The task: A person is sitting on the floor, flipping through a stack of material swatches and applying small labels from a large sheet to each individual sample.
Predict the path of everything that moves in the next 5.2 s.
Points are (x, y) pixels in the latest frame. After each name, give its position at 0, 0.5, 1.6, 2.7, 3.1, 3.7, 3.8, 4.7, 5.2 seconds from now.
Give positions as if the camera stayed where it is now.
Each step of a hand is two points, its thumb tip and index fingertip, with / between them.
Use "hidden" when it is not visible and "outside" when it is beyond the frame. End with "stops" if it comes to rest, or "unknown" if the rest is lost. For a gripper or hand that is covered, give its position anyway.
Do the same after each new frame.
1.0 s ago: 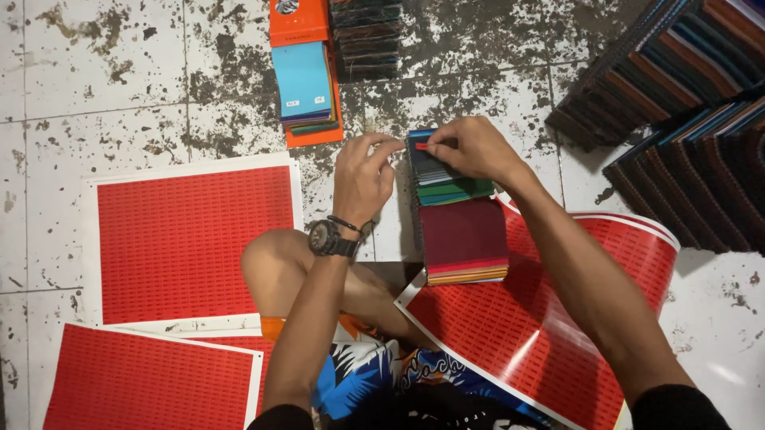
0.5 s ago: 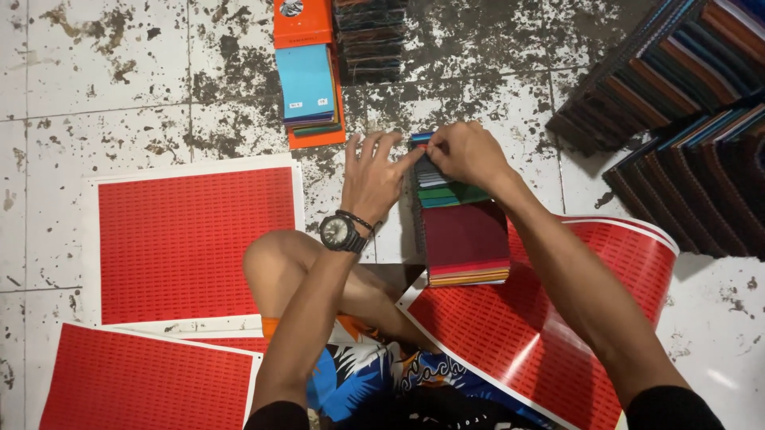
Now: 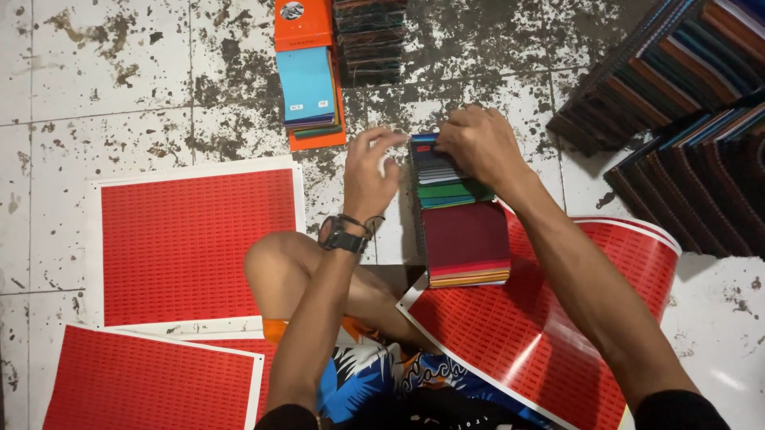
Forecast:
small red label: hidden (396, 145) (423, 150) (420, 147) hidden hidden hidden hidden hidden
small red label: hidden (371, 154) hidden hidden (396, 156) (423, 150) (425, 148) hidden hidden
small red label: hidden (369, 170) hidden hidden (390, 172) hidden hidden hidden hidden
small red label: hidden (366, 186) hidden hidden (385, 189) hidden hidden hidden hidden
left hand: (387, 161)/(405, 140) (377, 141)/(373, 117) (383, 158)/(401, 152) (380, 159)/(390, 137) (404, 136)/(401, 118) (396, 133)/(397, 126) (394, 142)/(402, 138) (400, 158)/(418, 152) (397, 166)/(418, 163)
right hand: (440, 144)/(446, 143) (442, 164)/(449, 168) (436, 148)/(434, 152) (436, 138)/(449, 146) (439, 172)/(433, 164) (437, 159)/(434, 161) (439, 156)/(435, 156) (443, 155)/(442, 140) (441, 144)/(451, 150)

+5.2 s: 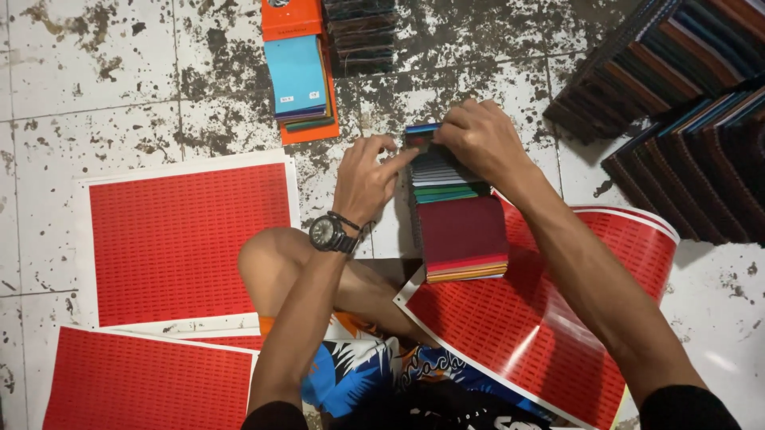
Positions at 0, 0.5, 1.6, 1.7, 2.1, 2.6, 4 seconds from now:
small red label: hidden (397, 167) (416, 142) (416, 143) (417, 141) (417, 141) hidden
small red label: hidden (391, 183) hidden hidden hidden hidden (424, 149)
left hand: (391, 158)/(412, 154) (410, 128)/(405, 102) (390, 158)/(401, 153) (391, 155)/(406, 151) (395, 159)/(410, 147) (380, 154)/(392, 139) (391, 99)/(397, 92)
right hand: (435, 134)/(445, 140) (430, 164)/(423, 156) (429, 145)/(428, 145) (428, 145)/(428, 145) (438, 145)/(436, 130) (438, 131)/(448, 134) (434, 155)/(432, 154)

